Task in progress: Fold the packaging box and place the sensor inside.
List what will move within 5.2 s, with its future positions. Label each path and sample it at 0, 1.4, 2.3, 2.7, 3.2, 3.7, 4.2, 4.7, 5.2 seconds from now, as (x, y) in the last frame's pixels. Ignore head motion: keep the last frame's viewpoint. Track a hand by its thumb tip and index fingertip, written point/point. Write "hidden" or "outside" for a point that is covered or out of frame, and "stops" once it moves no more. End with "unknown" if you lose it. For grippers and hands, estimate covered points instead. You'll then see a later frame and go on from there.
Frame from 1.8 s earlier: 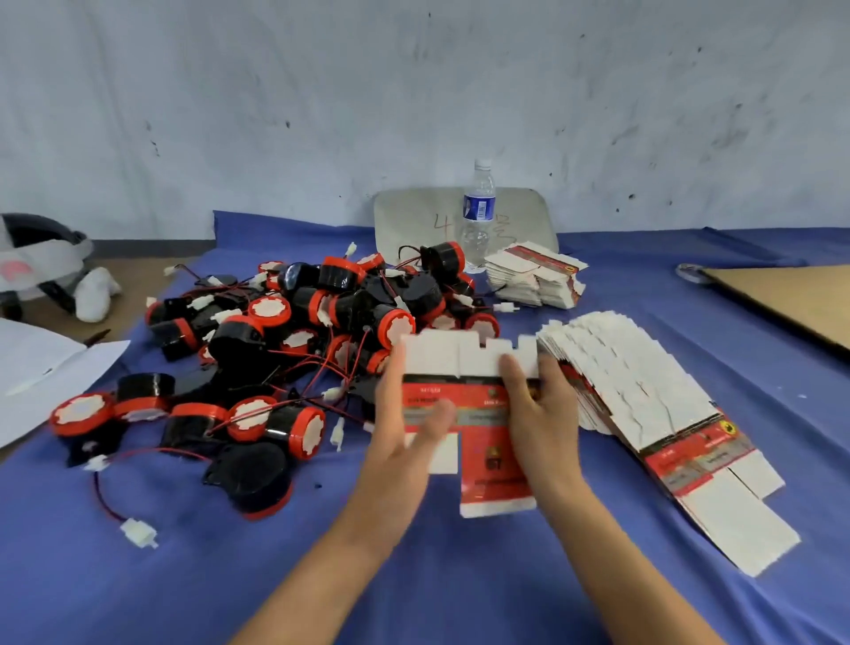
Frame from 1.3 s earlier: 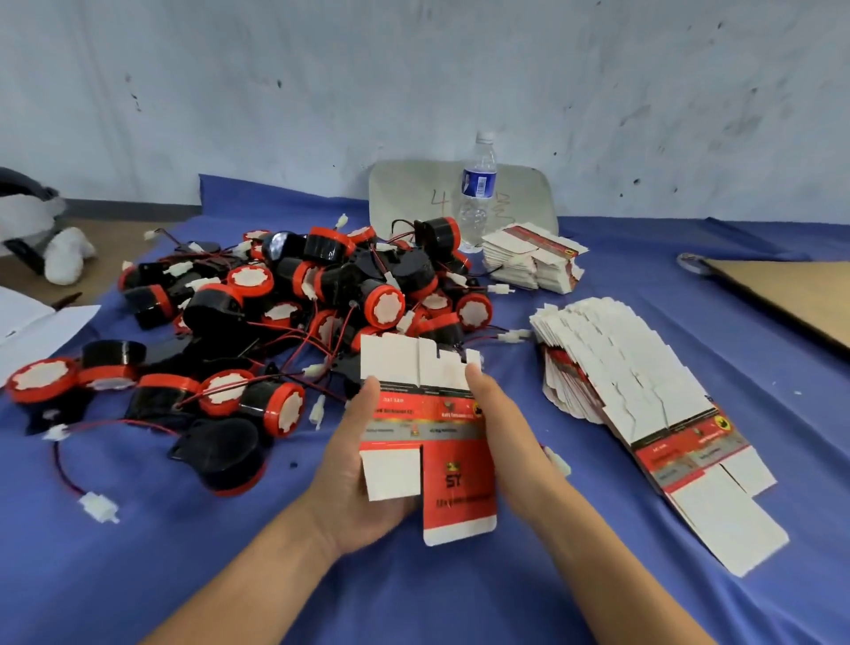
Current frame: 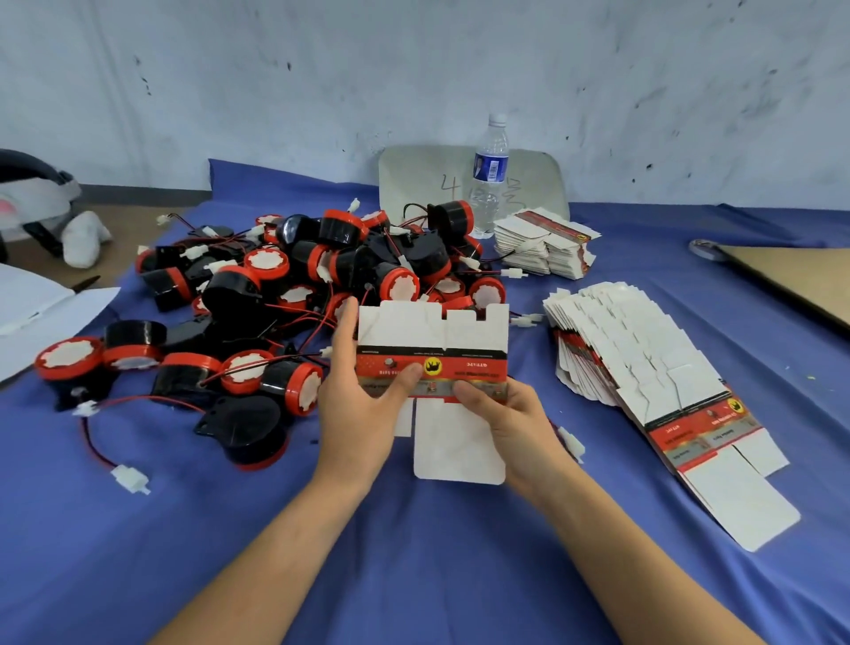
red and white packaging box: (433, 375) (459, 390) (456, 402) (454, 405) (474, 417) (477, 428) (455, 407) (457, 407) (455, 391)
left hand: (417, 361)/(355, 294) (498, 428)/(437, 330) (450, 384)/(435, 347) (435, 394)/(436, 344) (451, 406)/(460, 362) (457, 409)/(468, 362) (455, 374)/(446, 316) (454, 389)/(438, 316) (473, 384)/(445, 320)
right hand: (450, 383)/(438, 374) (478, 368)/(447, 354) (467, 375)/(454, 349) (457, 398)/(444, 350) (471, 383)/(460, 366) (486, 379)/(455, 371) (443, 395)/(427, 355) (481, 412)/(458, 352) (469, 370)/(469, 319)

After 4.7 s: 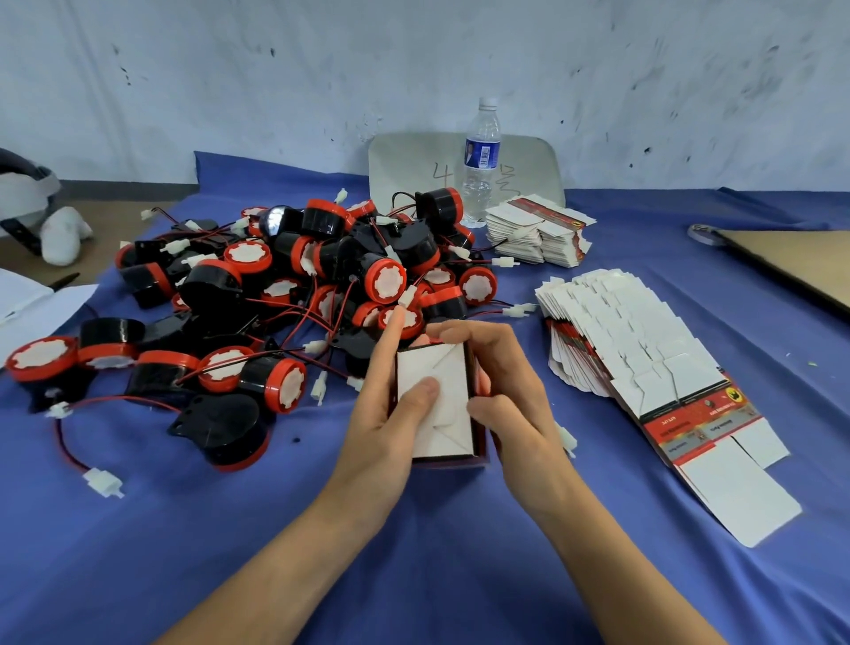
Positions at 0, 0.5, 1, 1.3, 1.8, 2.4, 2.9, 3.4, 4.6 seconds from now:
red and white packaging box: (440, 403) (439, 386) (433, 389) (433, 391) (442, 386) (422, 373) (465, 400) stops
black and red wired sensor: (274, 382) (274, 382) (274, 382) (274, 382) (274, 382) (274, 382) (276, 369) (297, 321) (504, 464)
left hand: (436, 384)/(418, 307) (456, 379)/(426, 312) (451, 384)/(420, 313) (450, 386)/(411, 303) (452, 384)/(424, 309) (477, 430)/(435, 298) (305, 381)/(309, 344) (255, 318)/(271, 276) (526, 488)/(526, 397)
right hand: (464, 408)/(438, 346) (451, 364)/(452, 311) (446, 370)/(452, 313) (452, 368)/(452, 317) (466, 356)/(443, 328) (428, 391)/(439, 328) (489, 363)/(486, 305) (530, 351)/(544, 305) (599, 325)/(597, 299)

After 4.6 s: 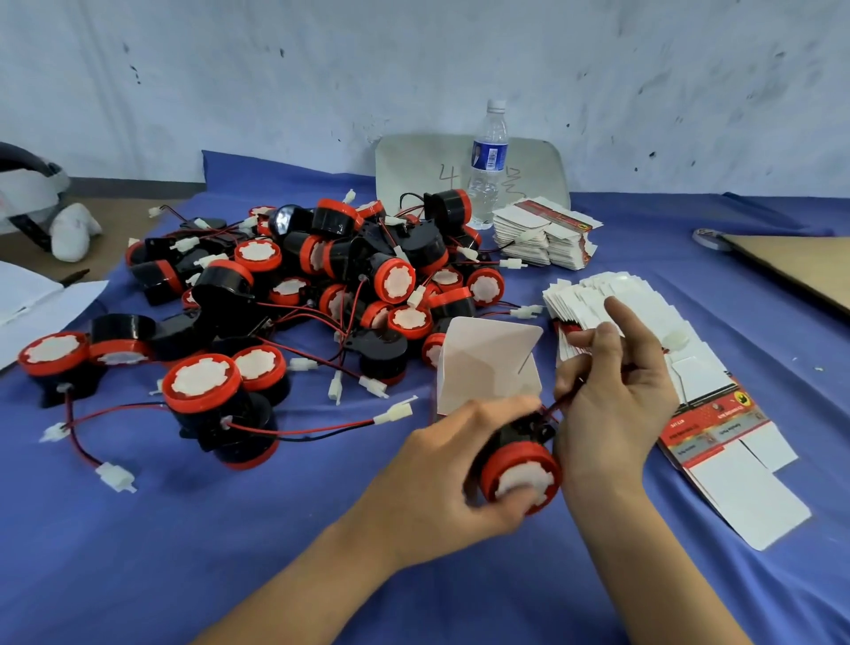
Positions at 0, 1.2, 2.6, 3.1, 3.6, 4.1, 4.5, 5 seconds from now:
red and white packaging box: (485, 372) (480, 399) (468, 373) stops
black and red wired sensor: (518, 463) (516, 340) (452, 379) (448, 380) (451, 380) (447, 381) (451, 379) (454, 384)
left hand: (539, 487)/(540, 396) (496, 441)/(423, 322) (448, 405)/(466, 395) (452, 408)/(467, 396) (454, 405)/(471, 390) (457, 406)/(445, 345) (455, 403)/(453, 339) (454, 406)/(464, 350)
right hand: (612, 326)/(610, 300) (537, 335)/(531, 309) (556, 325)/(607, 254) (513, 334)/(513, 331) (486, 364)/(486, 359) (467, 387)/(488, 386) (497, 378)/(492, 391) (495, 363)/(524, 274)

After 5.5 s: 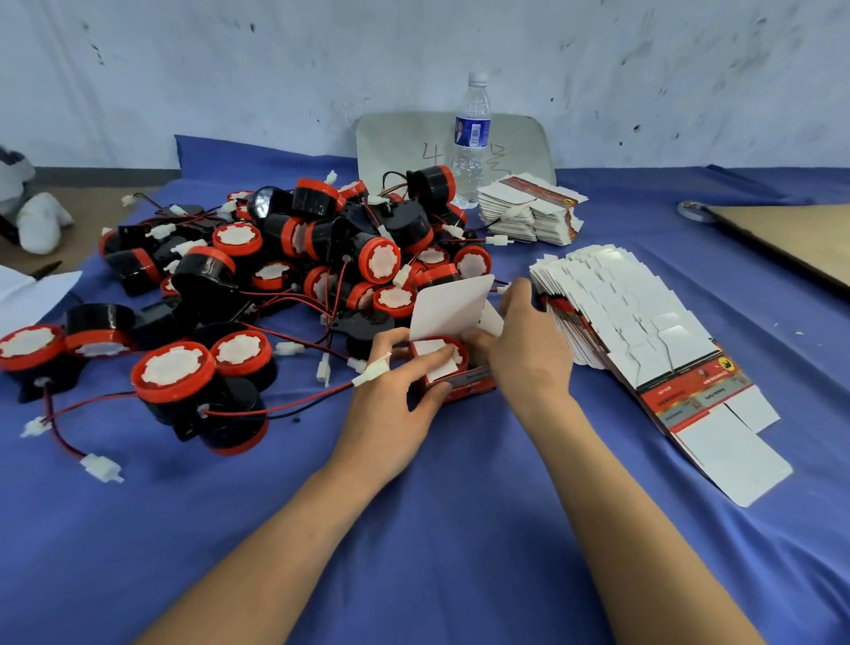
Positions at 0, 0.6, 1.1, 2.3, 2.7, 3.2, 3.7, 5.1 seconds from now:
red and white packaging box: (454, 346) (451, 346) (451, 343) (438, 357) (469, 372) (454, 389) (453, 391) (461, 402)
left hand: (444, 383)/(453, 344) (439, 380)/(449, 344) (438, 380)/(447, 344) (420, 380)/(451, 341) (475, 403)/(478, 376) (440, 375)/(409, 364) (425, 362)/(425, 349) (451, 370)/(458, 363)
right hand: (469, 327)/(503, 307) (471, 353)/(475, 330) (474, 339)/(474, 319) (451, 353)/(439, 316) (467, 322)/(444, 308) (445, 371)/(425, 347) (439, 375)/(423, 347) (456, 393)/(466, 357)

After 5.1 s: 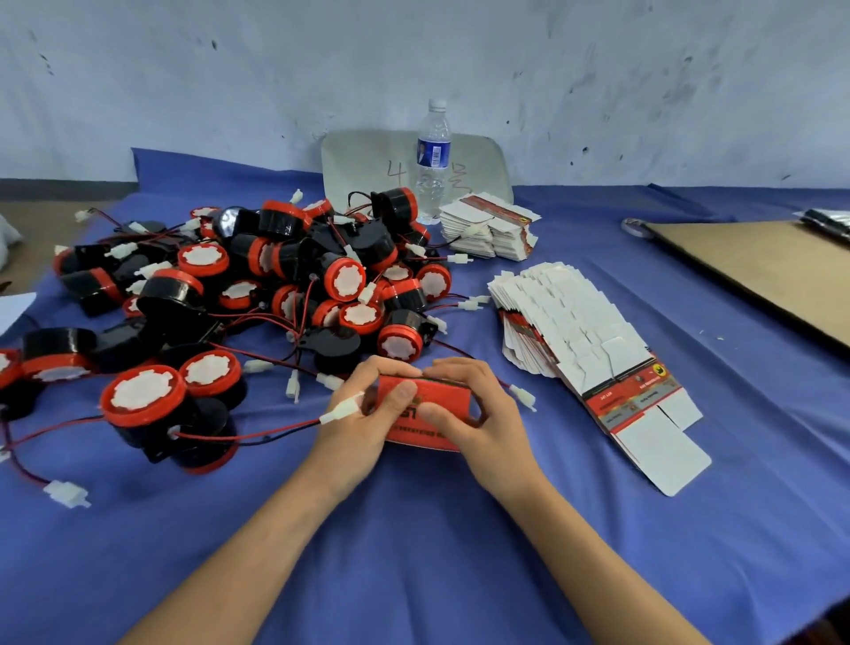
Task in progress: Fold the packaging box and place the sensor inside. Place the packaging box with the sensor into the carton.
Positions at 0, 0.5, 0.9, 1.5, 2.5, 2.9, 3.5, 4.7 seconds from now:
red and white packaging box: (424, 412) (437, 415) (634, 406) hidden hidden hidden hidden hidden
red and white packaging box: (632, 398) (632, 398) (632, 398) (632, 398) (445, 360) (436, 366) (438, 361) (459, 390)
left hand: (414, 383)/(421, 376) (416, 375)/(424, 367) (378, 362)/(404, 350) (392, 371)/(422, 367) (441, 405)/(384, 328) (475, 430)/(404, 335) (465, 422)/(398, 321) (474, 444)/(442, 365)
right hand: (419, 404)/(427, 371) (443, 387)/(438, 384) (682, 408)/(653, 400) (688, 410)/(776, 393) (486, 375)/(512, 335) (439, 401)/(477, 334) (436, 416)/(491, 328) (501, 385)/(483, 359)

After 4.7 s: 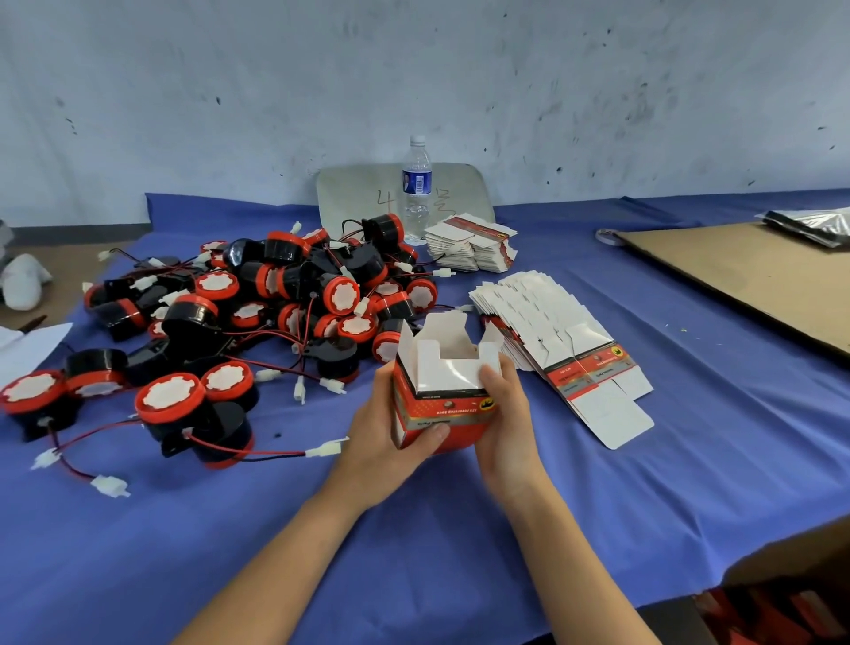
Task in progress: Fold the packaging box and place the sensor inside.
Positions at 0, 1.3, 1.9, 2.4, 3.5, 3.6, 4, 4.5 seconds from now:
red and white packaging box: (445, 386) (449, 404) (447, 398) (444, 399) (389, 398) (386, 398) (385, 372) (382, 376)
left hand: (452, 421)/(423, 357) (456, 432)/(441, 368) (457, 434)/(448, 371) (446, 422)/(451, 377) (452, 424)/(389, 333) (451, 428)/(382, 330) (444, 416)/(367, 321) (326, 390)/(326, 307)
right hand: (472, 370)/(459, 352) (476, 388)/(470, 336) (477, 394)/(464, 358) (466, 386)/(462, 367) (418, 398)/(396, 348) (427, 394)/(398, 342) (417, 383)/(420, 314) (390, 433)/(352, 358)

